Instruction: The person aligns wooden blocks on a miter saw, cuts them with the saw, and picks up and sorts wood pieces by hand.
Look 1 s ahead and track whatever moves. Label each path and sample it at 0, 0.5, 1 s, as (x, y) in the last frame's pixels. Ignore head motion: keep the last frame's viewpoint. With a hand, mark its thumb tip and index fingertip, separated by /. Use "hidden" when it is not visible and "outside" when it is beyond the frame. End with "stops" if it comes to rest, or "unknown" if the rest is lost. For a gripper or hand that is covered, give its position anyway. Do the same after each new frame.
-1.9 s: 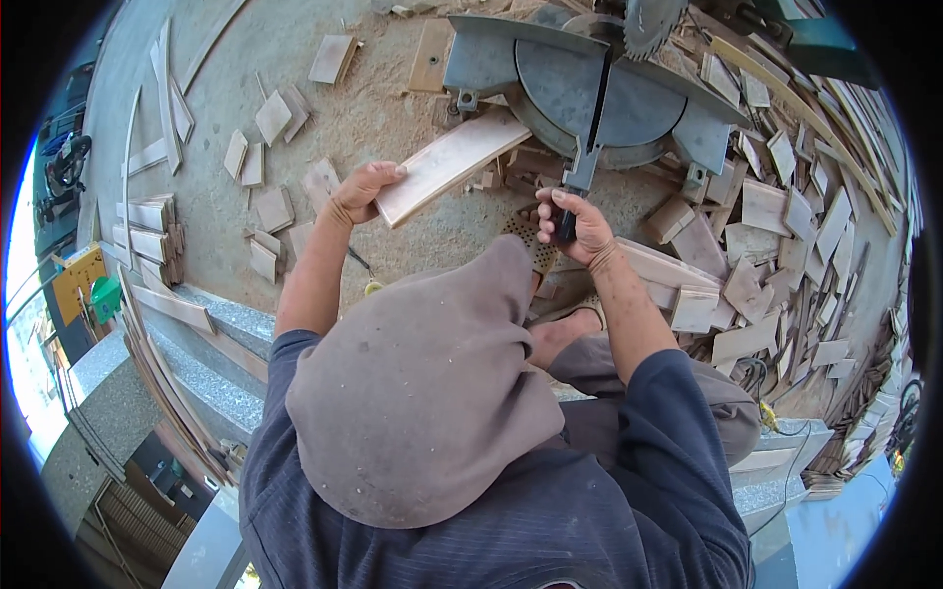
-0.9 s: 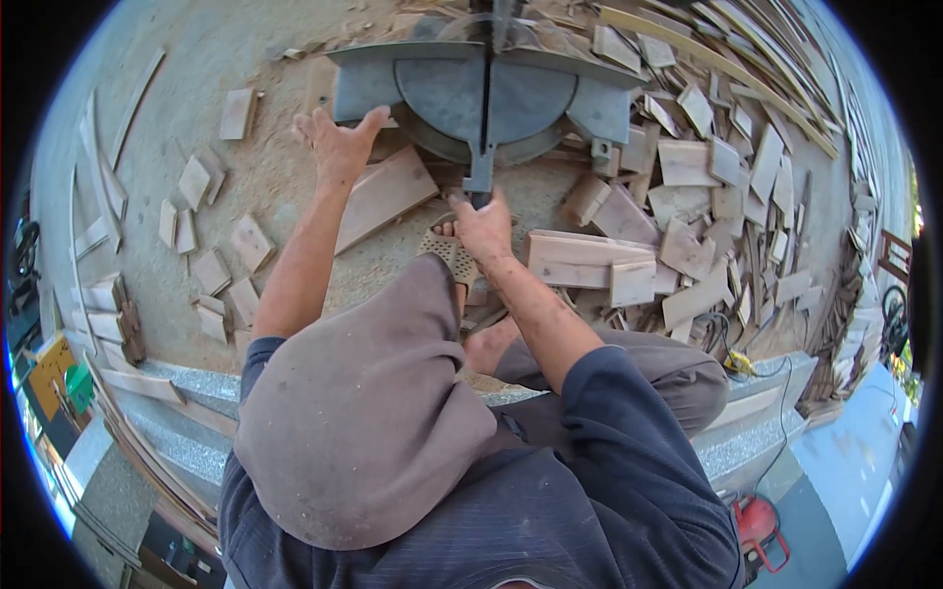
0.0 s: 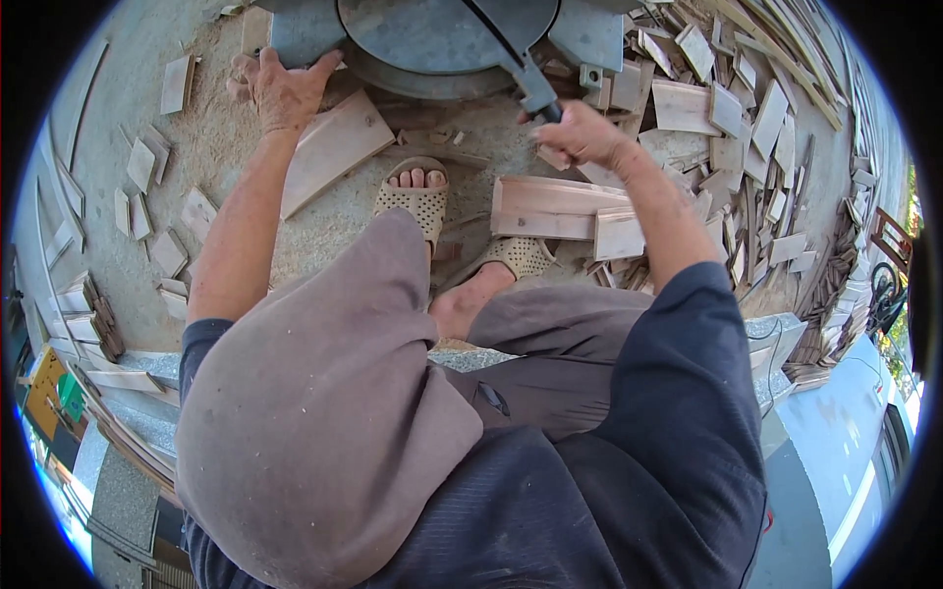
miter saw with rotating table: (449, 27) (427, 47) (418, 48)
left hand: (338, 63)/(274, 55) (318, 58)/(258, 44) (303, 62)/(243, 52)
right hand: (533, 138)/(524, 127) (524, 122)/(534, 133) (524, 124)/(546, 125)

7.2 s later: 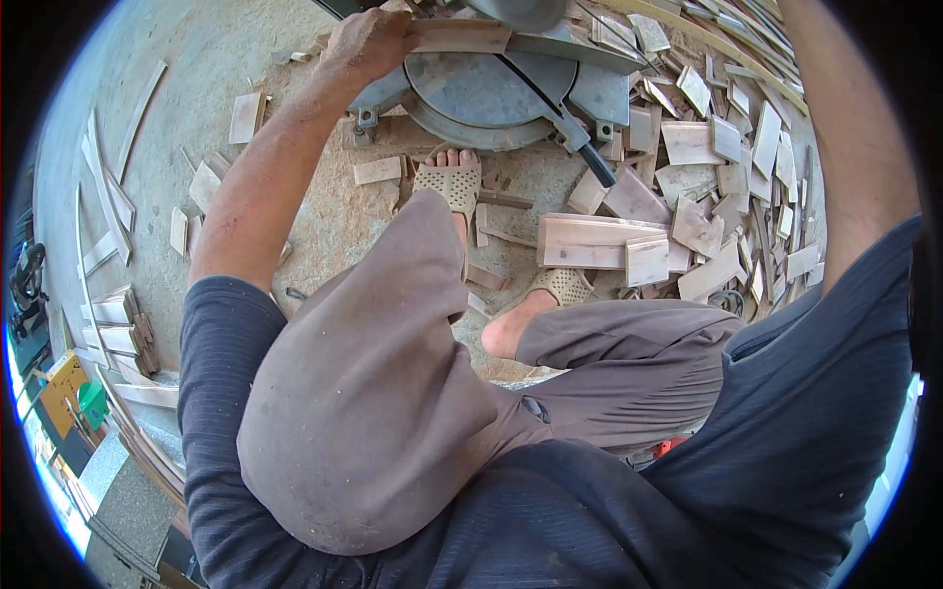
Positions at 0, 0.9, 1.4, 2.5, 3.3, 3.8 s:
left hand: (418, 36)/(401, 26) (422, 36)/(406, 25) (420, 38)/(404, 29) (420, 38)/(406, 27) (443, 32)/(434, 22) (444, 33)/(430, 27)

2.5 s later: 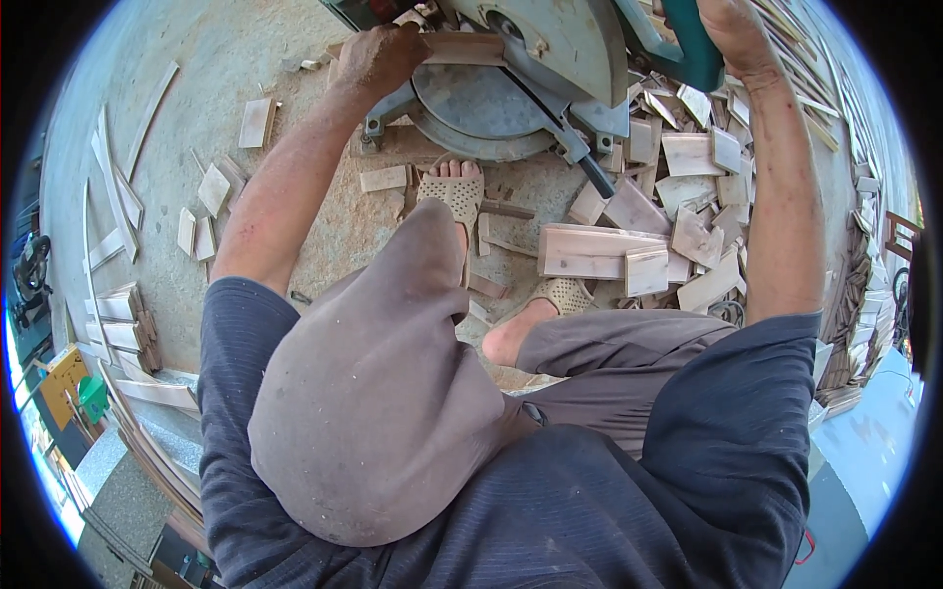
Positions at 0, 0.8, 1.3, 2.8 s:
short wooden board: (446, 49) (455, 49) (458, 49) (390, 142)
left hand: (426, 49)/(412, 38) (448, 43)/(439, 33) (449, 45)/(435, 38) (346, 165)/(335, 173)

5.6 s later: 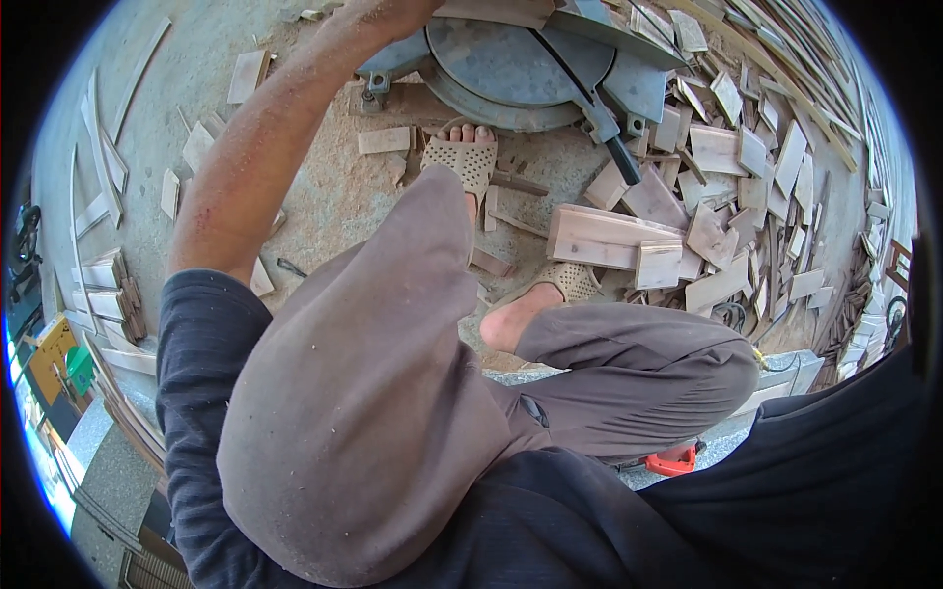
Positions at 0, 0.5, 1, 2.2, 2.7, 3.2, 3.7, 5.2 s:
short wooden board: (486, 9) (487, 4) (488, 8) (482, 2) (492, 6) (497, 3) (492, 4) (389, 105)
left hand: outside outside outside (442, 1)/outside outside outside (448, 1)/outside (398, 109)/(390, 114)

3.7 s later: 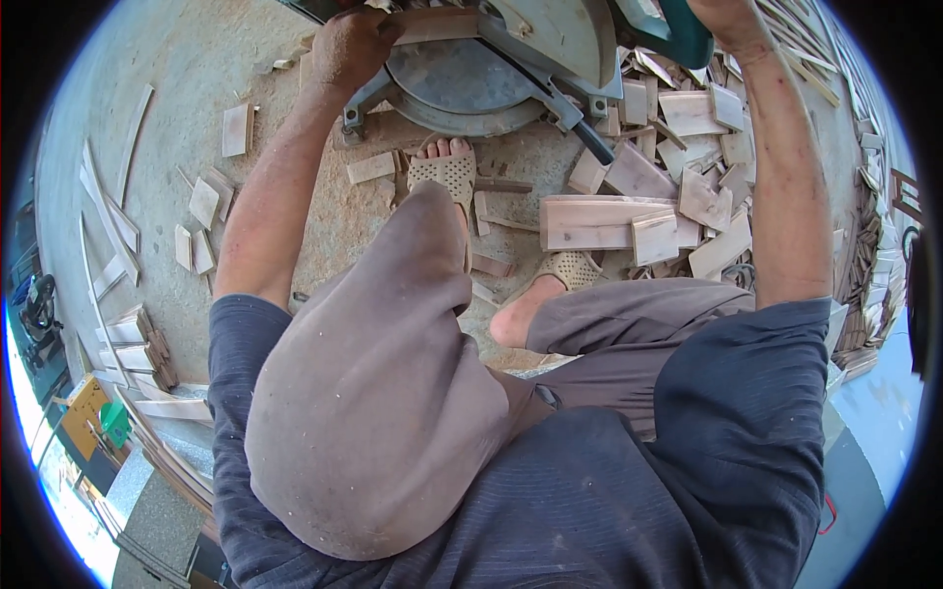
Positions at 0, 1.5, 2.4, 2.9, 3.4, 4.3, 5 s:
short wooden board: (427, 27) (333, 150) (330, 206) (348, 202) stops
long wooden plank with dark streak: (601, 222) (601, 222) (601, 222) (601, 222) (601, 222) (601, 222) (574, 209)
left hand: (400, 29)/(385, 26) (378, 136)/(373, 141) (356, 202)/(365, 208) (292, 131)/(290, 152) (314, 72)/(329, 85) (316, 82)/(330, 103) (427, 155)/(424, 147)
right hand: outside (668, 6)/(668, 16) (634, 145)/(640, 148) (582, 136)/(583, 158) (579, 133)/(587, 154) (644, 238)/(644, 204) (526, 174)/(527, 169)

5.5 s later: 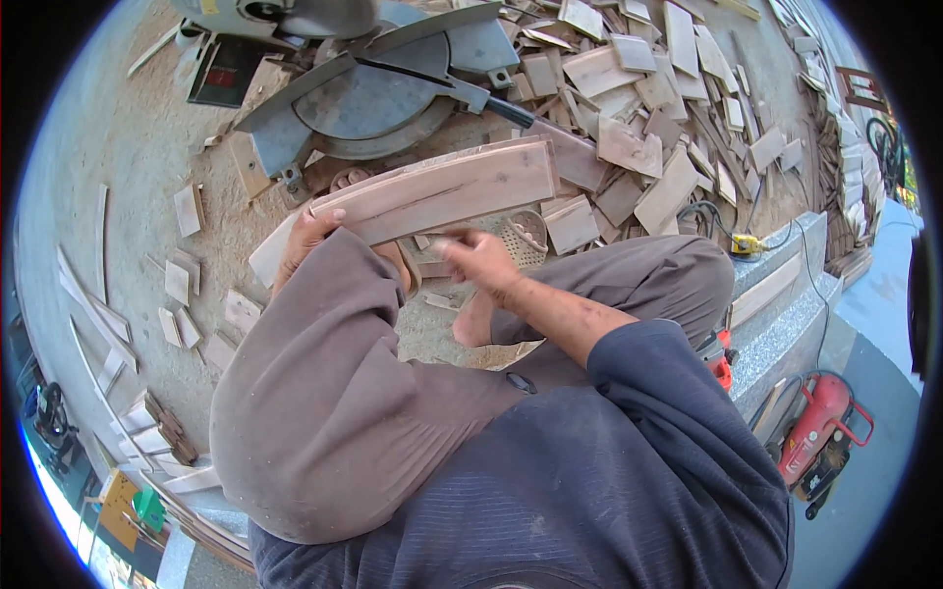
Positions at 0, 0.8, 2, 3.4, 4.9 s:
long wooden plank with dark streak: (435, 191) (369, 202) (374, 200) (359, 152) (367, 159)
left hand: (346, 204)/(356, 190) (282, 224)/(284, 238) (287, 218)/(286, 211) (291, 229)/(290, 222) (277, 259)/(288, 243)
right hand: (434, 257)/(438, 256) (483, 186)/(492, 166) (494, 126)/(510, 119) (499, 295)/(497, 284) (642, 171)/(637, 176)

